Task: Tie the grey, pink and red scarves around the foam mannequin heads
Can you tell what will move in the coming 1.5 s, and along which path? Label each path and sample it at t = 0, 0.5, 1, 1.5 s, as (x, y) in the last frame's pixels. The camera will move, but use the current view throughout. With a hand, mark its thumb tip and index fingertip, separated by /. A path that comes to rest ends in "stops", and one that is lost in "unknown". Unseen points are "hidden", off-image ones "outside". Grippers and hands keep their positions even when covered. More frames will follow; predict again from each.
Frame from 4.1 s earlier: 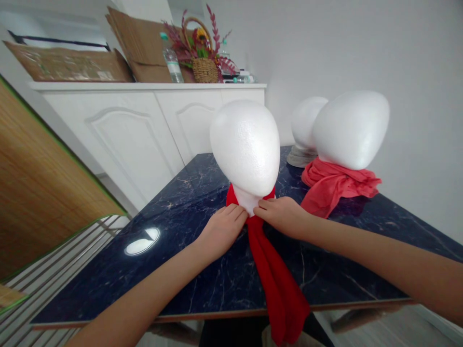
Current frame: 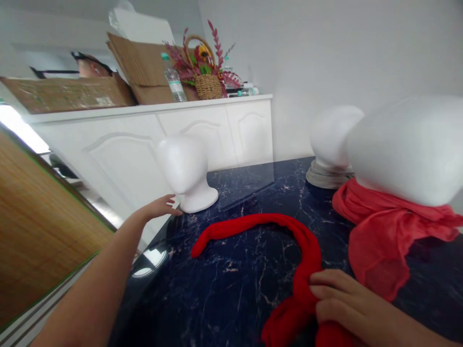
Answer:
red scarf: (307, 260) outside outside outside
left hand: (180, 213)/(175, 204) outside/(294, 309) outside outside/(208, 322)
right hand: (343, 323)/(318, 325) (286, 341)/(275, 332) (239, 225)/(240, 220) (227, 225)/(225, 224)

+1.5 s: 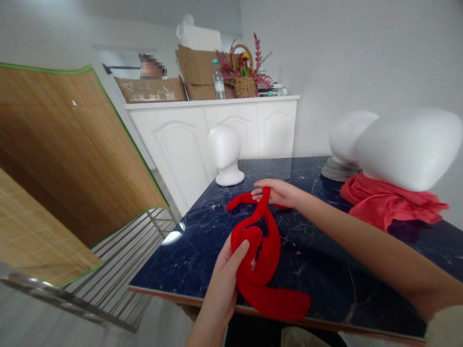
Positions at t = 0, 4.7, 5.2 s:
white foam mannequin head: (407, 154) (407, 154) (367, 140)
red scarf: (259, 246) (292, 198) (292, 198)
pink scarf: (386, 204) (386, 204) (358, 196)
left hand: (252, 239)/(247, 226) (392, 162)/(365, 156) (347, 145)/(337, 143)
right hand: (257, 186)/(256, 185) outside/(452, 145) (411, 131)/(372, 146)

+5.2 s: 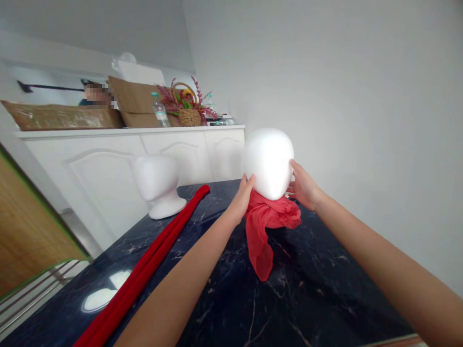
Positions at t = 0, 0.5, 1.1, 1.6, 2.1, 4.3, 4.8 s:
white foam mannequin head: (268, 168) (222, 186) (224, 188) (224, 188) (224, 188) (99, 208) (87, 210)
pink scarf: (268, 218) (215, 242) (216, 238) (219, 237) (204, 235) (262, 224) (259, 241)
left hand: (246, 175)/(249, 171) (200, 193)/(213, 192) (233, 254)/(243, 230) (232, 247)/(240, 241) (171, 256)/(179, 258) (131, 226)/(120, 221) (102, 240)/(99, 244)
right hand: (291, 161)/(277, 171) (239, 185)/(237, 186) (240, 210)/(248, 224) (243, 210)/(245, 214) (250, 200)/(249, 203) (276, 211)/(277, 212) unknown

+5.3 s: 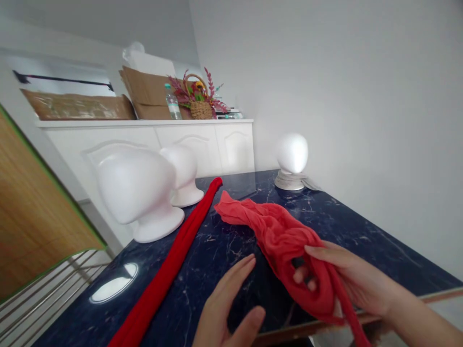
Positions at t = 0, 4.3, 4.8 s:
white foam mannequin head: (292, 157) hidden (254, 192)
pink scarf: (289, 246) (184, 286) (184, 286)
grey scarf: (292, 181) hidden (284, 236)
left hand: (252, 319)/(252, 266) (254, 249)/(243, 224) (259, 273)/(261, 253)

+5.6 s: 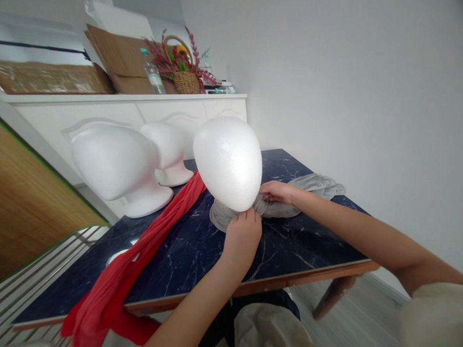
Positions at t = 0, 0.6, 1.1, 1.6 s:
grey scarf: (266, 207) (267, 225) (267, 246) (268, 250)
left hand: (251, 220)/(253, 224) (241, 244)/(246, 246) (233, 247)/(236, 245) (231, 247)/(237, 246)
right hand: (255, 193)/(260, 193) (241, 171)/(241, 176) (256, 185)/(254, 184) (261, 221)/(256, 223)

